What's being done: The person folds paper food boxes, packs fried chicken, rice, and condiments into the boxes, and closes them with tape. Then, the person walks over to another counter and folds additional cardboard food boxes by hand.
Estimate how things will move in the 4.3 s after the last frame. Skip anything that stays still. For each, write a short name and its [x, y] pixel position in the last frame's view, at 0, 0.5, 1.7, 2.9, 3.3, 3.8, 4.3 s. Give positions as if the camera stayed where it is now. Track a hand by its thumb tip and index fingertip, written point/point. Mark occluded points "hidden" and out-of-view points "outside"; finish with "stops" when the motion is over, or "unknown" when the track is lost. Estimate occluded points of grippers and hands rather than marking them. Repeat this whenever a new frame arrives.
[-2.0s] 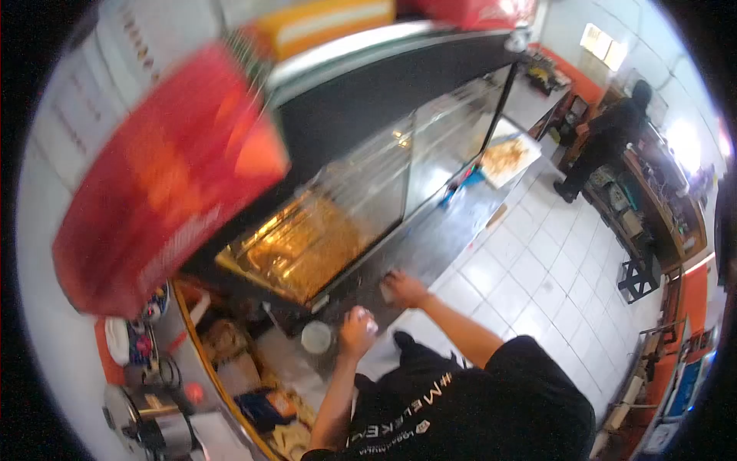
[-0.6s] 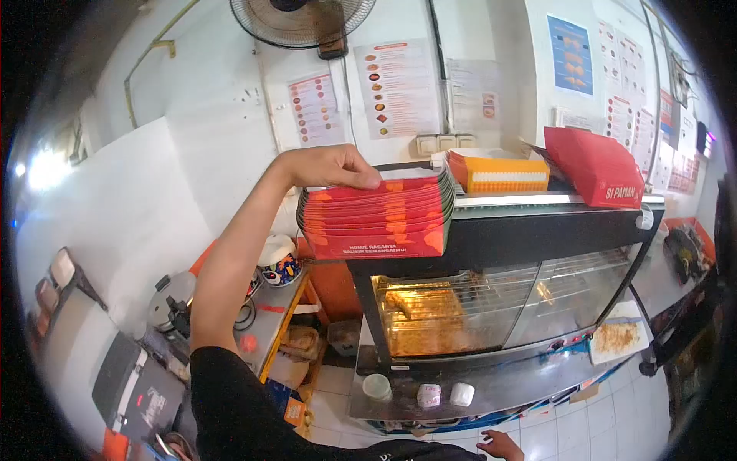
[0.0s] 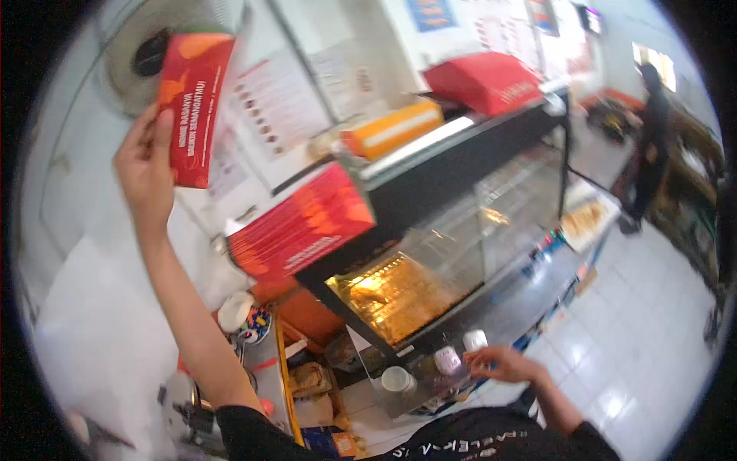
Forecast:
red paper food box: [196, 106] [578, 287] [578, 309] [606, 231] [599, 235] [589, 227] [585, 238]
red paper food box: [198, 111] [586, 281] [542, 287] [596, 226] stops
left hand: [171, 114]/[175, 98] [557, 363]/[559, 356] [556, 367]/[539, 352] [592, 254]/[588, 246] [595, 253]/[597, 246] [593, 253]/[587, 246] [560, 276]/[547, 280]
right hand: [474, 375]/[468, 362] [591, 372]/[603, 334] [568, 299]/[564, 297] [608, 230]/[606, 225] [594, 236]/[584, 232] [594, 260]/[582, 244] [604, 254]/[587, 227]

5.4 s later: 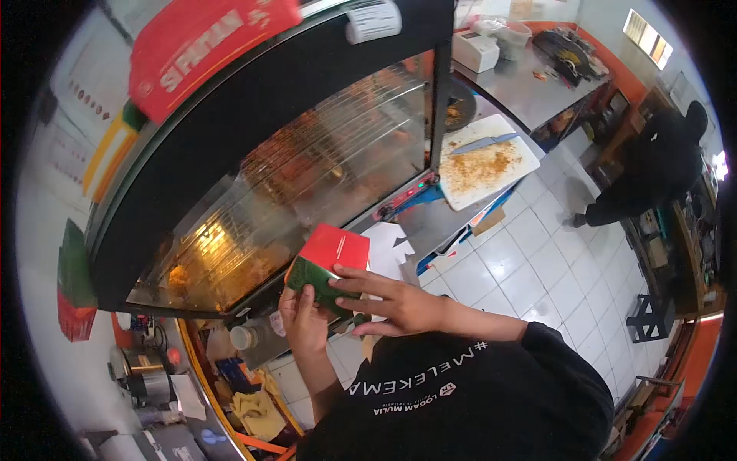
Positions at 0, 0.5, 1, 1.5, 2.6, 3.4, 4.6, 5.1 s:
red paper food box: [328, 271] [401, 229] [443, 209] [427, 215] [420, 206] stops
red paper food box: [388, 251] [388, 251] [388, 251] [372, 271] [383, 281] [399, 278] [303, 309] [365, 268]
left hand: [301, 286]/[302, 270] [393, 229]/[395, 220] [480, 253]/[478, 251] [424, 286]/[413, 282] [404, 307]/[382, 290] [382, 334]/[374, 316] [338, 305]/[338, 305] [315, 314]/[309, 304]
right hand: [361, 337]/[338, 306] [444, 257]/[434, 226] [496, 233]/[489, 182] [446, 232]/[441, 235] [418, 286]/[399, 276] [427, 232]/[402, 229] [340, 312]/[330, 280] [378, 291]/[379, 290]

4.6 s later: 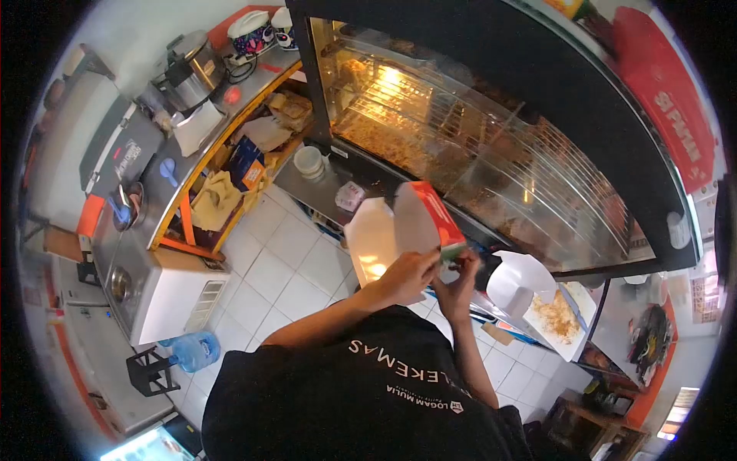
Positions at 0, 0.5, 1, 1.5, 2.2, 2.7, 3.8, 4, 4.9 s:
red paper food box: [409, 230] [452, 261] [446, 233] stops
white wrapped rice portion: [380, 218] [380, 218] [411, 244] [442, 239] [431, 234] [485, 266] [505, 284] stops
wrapped rice portion with pink print: [350, 196] [350, 196] [350, 196] [353, 199] [501, 289] [485, 315] [437, 230] [434, 237] [434, 237]
left hand: [439, 269]/[436, 267] [401, 241]/[410, 231] [407, 254]/[417, 215] [355, 214]/[356, 184] [433, 249]/[438, 221] [488, 282]/[499, 258] [412, 258]/[421, 248] [446, 276]/[445, 269] [624, 318]/[632, 311]
right hand: [428, 272]/[459, 250] [438, 284]/[434, 282] [411, 248]/[417, 241] [436, 238]/[453, 233] [503, 287]/[498, 284] [492, 317]/[494, 308] [439, 243]/[444, 231] [550, 308]/[546, 300] [648, 329]/[651, 312]

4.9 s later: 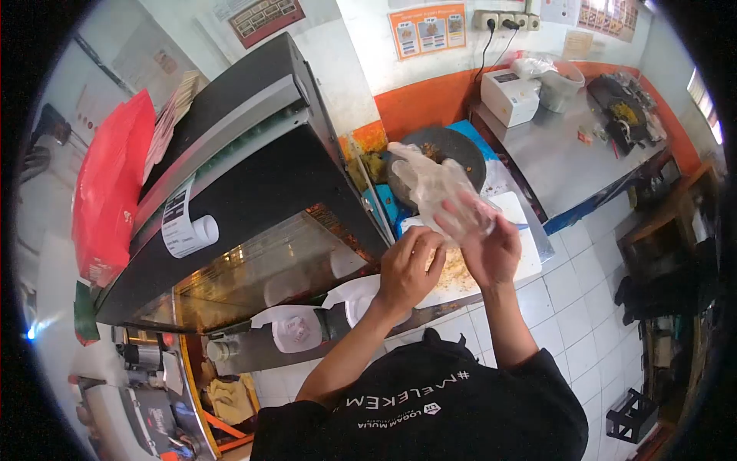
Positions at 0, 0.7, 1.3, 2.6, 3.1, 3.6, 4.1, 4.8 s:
fried chicken: hidden hidden hidden hidden hidden [193, 234] [209, 220] [198, 237]
left hand: [444, 252]/[438, 238] [363, 371]/[371, 365] [255, 421]/[253, 417] [262, 386]/[261, 370] [263, 389]/[264, 380] [264, 389]/[264, 381] [267, 392]/[267, 384] [267, 397]/[266, 389]
right hand: [503, 214]/[470, 198] [387, 346]/[324, 259] [180, 401]/[160, 361] [185, 305]/[181, 293] [183, 242]/[184, 233] [190, 232]/[193, 223] [199, 214]/[202, 209] [197, 242]/[202, 236]

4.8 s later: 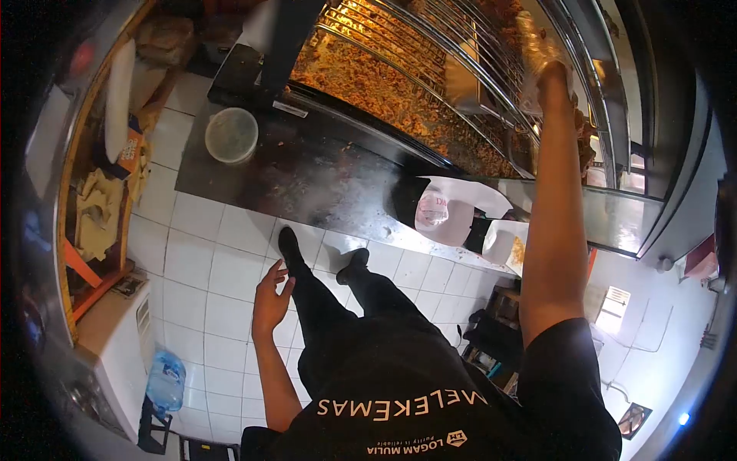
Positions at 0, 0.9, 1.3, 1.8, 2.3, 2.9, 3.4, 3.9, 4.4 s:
sliding glass door of the food warmer: [593, 217] [593, 217] [593, 217] [593, 217] [593, 217] [593, 217] [582, 188] [508, 109] [419, 70]
fried chicken: [518, 25] [543, 95] [512, 215] [113, 206] [76, 146] [430, 328] [531, 363] [564, 314] [587, 208]
blue plastic rice scoop: [34, 227] [34, 227] [34, 227] [34, 227] hidden [47, 139] [47, 139] hidden hidden
left hand: [294, 280]/[280, 260] [273, 306]/[262, 297] [178, 301]/[164, 301] [43, 240]/[37, 257] unknown
right hand: [529, 37]/[522, 33] [550, 112]/[555, 90] [501, 254]/[510, 215] [149, 209]/[163, 184] [103, 160]/[127, 135] [431, 355]/[418, 310] [513, 367]/[512, 352] [551, 314]/[549, 302] [559, 200]/[567, 192]

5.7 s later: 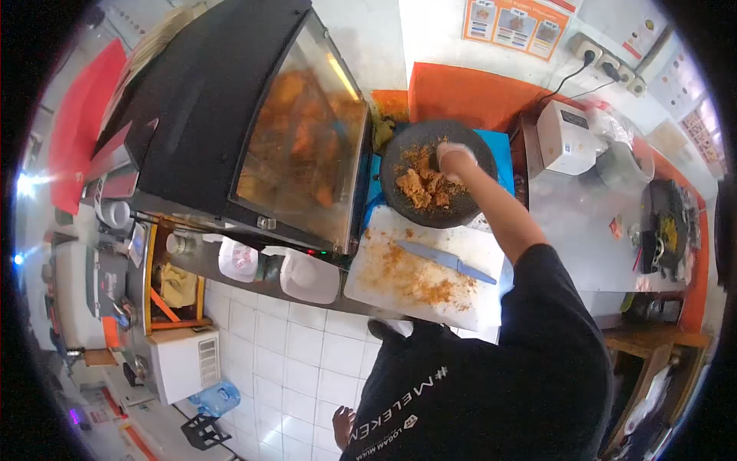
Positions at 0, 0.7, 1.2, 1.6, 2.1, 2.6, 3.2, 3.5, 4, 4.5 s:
fried chicken: [421, 187] [421, 187] [421, 187] [421, 187] [421, 187] [421, 187] [408, 182] [373, 216] [305, 280] [318, 282]
dark stone pestle: [441, 158] [428, 143] [402, 187] [415, 175] [442, 173] [404, 184] hidden hidden hidden hidden
left hand: [344, 407]/[345, 404] [335, 400]/[331, 397] [354, 410]/[350, 404] [336, 393]/[332, 390] [335, 391]/[334, 389] [336, 396]/[332, 392] [325, 387]/[324, 383] [311, 387]/[312, 384] [282, 379]/[285, 378] [311, 389]/[312, 385]
right hand: [450, 162]/[449, 153] [441, 149]/[436, 139] [419, 187]/[418, 175] [425, 182]/[422, 169] [444, 180]/[452, 173] [408, 191]/[405, 176] [412, 182]/[406, 172] [410, 203]/[407, 188] [314, 283]/[316, 269] [349, 303]/[344, 296]

